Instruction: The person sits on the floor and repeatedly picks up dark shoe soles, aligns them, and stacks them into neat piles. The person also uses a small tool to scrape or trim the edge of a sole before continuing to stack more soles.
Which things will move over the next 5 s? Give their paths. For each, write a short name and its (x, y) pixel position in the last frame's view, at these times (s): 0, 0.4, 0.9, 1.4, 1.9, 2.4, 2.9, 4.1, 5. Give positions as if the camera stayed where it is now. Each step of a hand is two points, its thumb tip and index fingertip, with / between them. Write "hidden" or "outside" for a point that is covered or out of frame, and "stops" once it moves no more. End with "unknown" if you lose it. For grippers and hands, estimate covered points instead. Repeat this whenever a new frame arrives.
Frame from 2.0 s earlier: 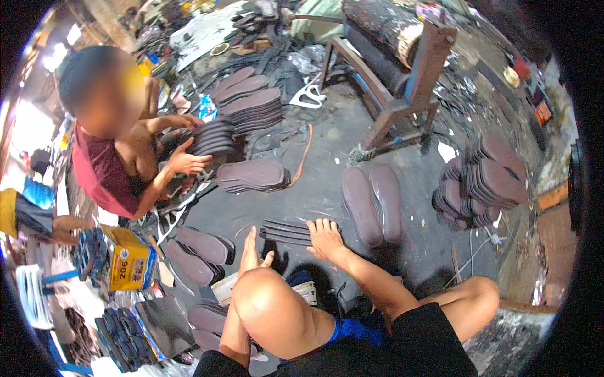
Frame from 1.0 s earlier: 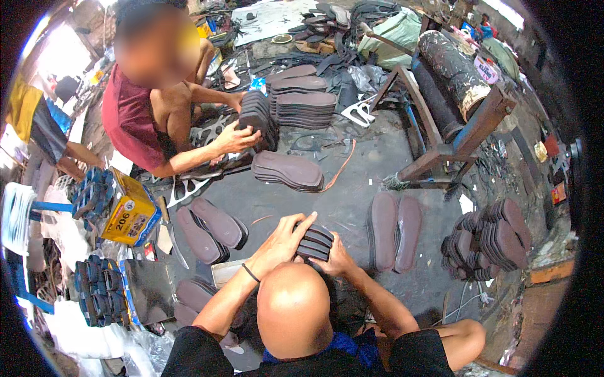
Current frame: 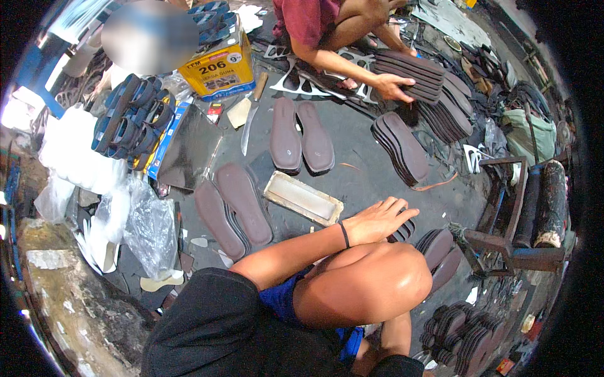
stack of brown soles: (401, 229) (396, 229) (390, 214) (445, 253) (443, 258) stops
stack of brown soles: (400, 147) (400, 147) (400, 147) (400, 147) (404, 150) (391, 172) (384, 185) (376, 205) (393, 205)
left hand: (384, 241)/(415, 210) (380, 237)/(411, 207) (378, 226)/(398, 187) (443, 241)/(426, 227) (385, 224)/(380, 209) (375, 186)/(411, 159) (378, 168)/(371, 128) (373, 210)/(413, 180) (375, 180)/(383, 169)
right hand: (368, 243)/(394, 228) (366, 242)/(390, 226) (389, 239)/(412, 219) (466, 272)/(468, 273) (422, 170)/(434, 176) (390, 191)/(412, 165) (370, 201)/(406, 185) (348, 218)/(368, 196) (398, 251)/(414, 218)

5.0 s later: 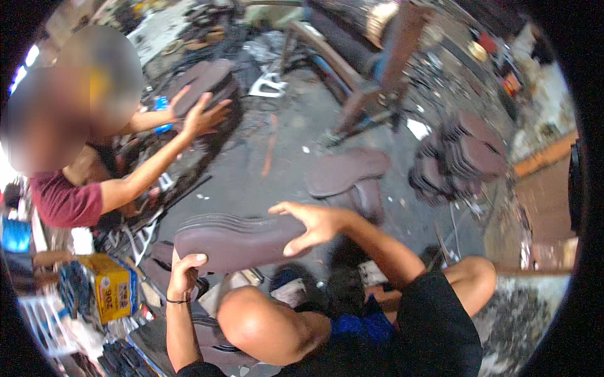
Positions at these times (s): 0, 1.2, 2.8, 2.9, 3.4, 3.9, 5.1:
stack of brown soles: (242, 241) (359, 208) stops
stack of brown soles: (166, 253) (166, 253) (237, 233) (243, 230) (242, 227) (241, 224) (241, 198)
stack of brown soles: hidden (173, 276) (161, 253) (161, 253) (161, 253) (161, 253) (184, 229)
left hand: (204, 262)/(207, 234) (185, 289)/(173, 292) (222, 254)/(198, 212) (204, 256)/(176, 221) (232, 247)/(219, 208) (221, 251)/(208, 210) (213, 237)/(180, 234)
right hand: (289, 254)/(273, 211) (212, 250)/(209, 235) (253, 249)/(249, 215) (265, 252)/(260, 216) (255, 250)/(241, 233) (257, 245)/(259, 214) (244, 223)/(259, 188)

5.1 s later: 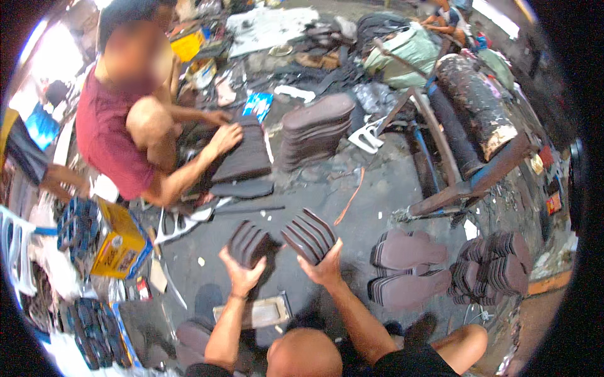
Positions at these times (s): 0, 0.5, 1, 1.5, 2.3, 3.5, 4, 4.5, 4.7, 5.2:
stack of brown soles: (309, 237) (312, 233) (322, 249) (322, 255) (329, 253) (324, 250) (313, 244) (323, 237) (313, 231) (257, 234)
stack of brown soles: (248, 243) (250, 240) (234, 267) (237, 266) (246, 264) (246, 264) (256, 260) (256, 247) (256, 234) (230, 257)
single dark sole: (243, 188) (243, 188) (243, 188) (243, 188) (255, 208) (190, 208) stops
left hand: (266, 261)/(232, 241) (253, 266)/(229, 248) (236, 295)/(211, 273) (233, 276)/(226, 259) (237, 229)/(232, 202) (229, 283)/(210, 265) (255, 273)/(235, 247) (269, 265)/(232, 245) (264, 262)/(230, 237) (232, 254)/(230, 254)
right hand: (300, 260)/(331, 236) (316, 259)/(341, 232) (325, 276)/(356, 251) (319, 263)/(333, 258) (326, 265)/(339, 261) (280, 232)/(290, 215) (309, 264)/(339, 241) (304, 260)/(338, 237) (313, 259)/(343, 232) (257, 237)/(278, 227)

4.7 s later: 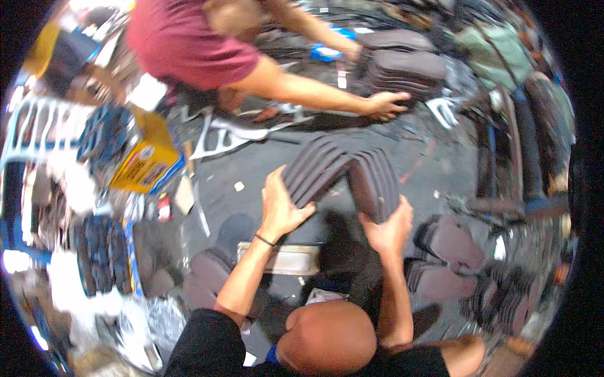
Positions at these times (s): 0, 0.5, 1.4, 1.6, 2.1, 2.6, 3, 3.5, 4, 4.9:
stack of brown soles: (375, 185) (313, 170) (303, 177) stops
stack of brown soles: (314, 171) (277, 189) (272, 191) stops
stack of brown soles: (212, 271) (212, 271) (224, 276) (232, 273) (211, 262) (370, 200) (364, 205) (363, 230) (374, 235) (368, 159)
stack of brown soles: (200, 295) (200, 295) (207, 297) (212, 294) (209, 296) (250, 331) (250, 331) (250, 331) (250, 331) (221, 292)
left hand: (312, 203)/(282, 167) (278, 186)/(273, 184) (221, 301)/(205, 303) (223, 302)/(206, 302) (212, 299)/(191, 299) (346, 242)/(354, 195) (341, 210)/(387, 167) (349, 250)/(398, 201) (360, 254)/(396, 203) (222, 285)/(220, 283)
right hand: (364, 215)/(402, 198) (313, 174)/(335, 169) (238, 289)/(250, 271) (232, 292)/(250, 268) (230, 287)/(245, 246) (360, 228)/(397, 208) (349, 237)/(387, 213) (342, 246)/(375, 218) (367, 250)/(367, 217) (369, 191)/(365, 157)

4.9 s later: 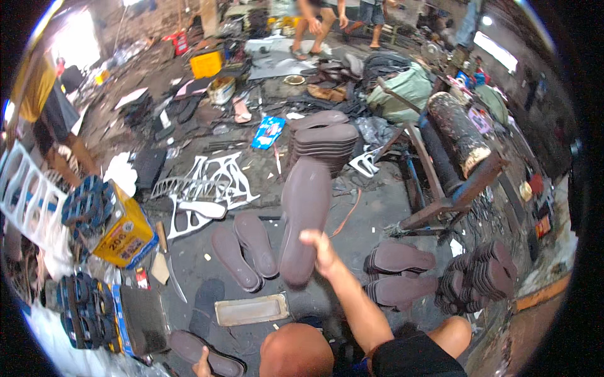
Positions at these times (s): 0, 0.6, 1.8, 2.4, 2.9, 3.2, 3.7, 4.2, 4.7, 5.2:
stack of brown soles: (305, 219) (313, 250) (205, 268) (191, 265) (198, 265) (196, 261) hidden hidden hidden hidden
stack of brown soles: (206, 353) (202, 353) (179, 281) (178, 289) (184, 288) (179, 283) hidden hidden hidden hidden
left hand: (205, 348)/(203, 350) (219, 362)/(186, 366) (169, 281)/(175, 287) (172, 287)/(170, 294) (183, 282)/(181, 291) (176, 272)/(160, 271) (257, 154)/(251, 138) (313, 163)/(311, 151) (308, 177)/(304, 166) (320, 192)/(313, 180)
right hand: (305, 233)/(300, 215) (311, 272)/(340, 251) (191, 273)/(208, 274) (185, 271)/(208, 264) (209, 276)/(219, 265) (348, 197)/(355, 187) (441, 237)/(440, 234) (422, 210)/(423, 208) (422, 237)/(425, 235) (420, 266)/(424, 264)

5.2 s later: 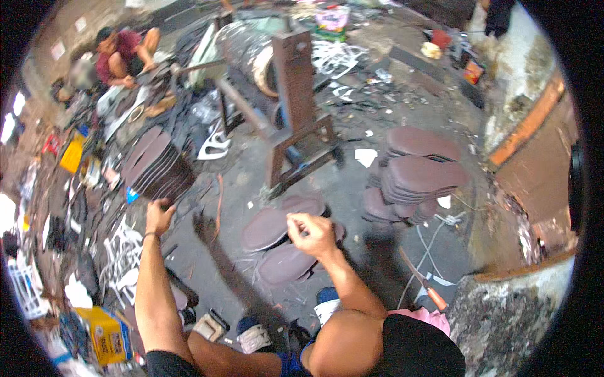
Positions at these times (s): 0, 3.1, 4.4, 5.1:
brown rubber sheet piece: (404, 74) (404, 74) (397, 81) (414, 87)
left hand: (175, 208)/(166, 202) (429, 73)/(419, 82) outside/(389, 0) (427, 12)/(419, 21)
right hand: (293, 220)/(294, 216) (486, 129)/(487, 133) (394, 2)/(385, 0) (384, 9)/(366, 17)

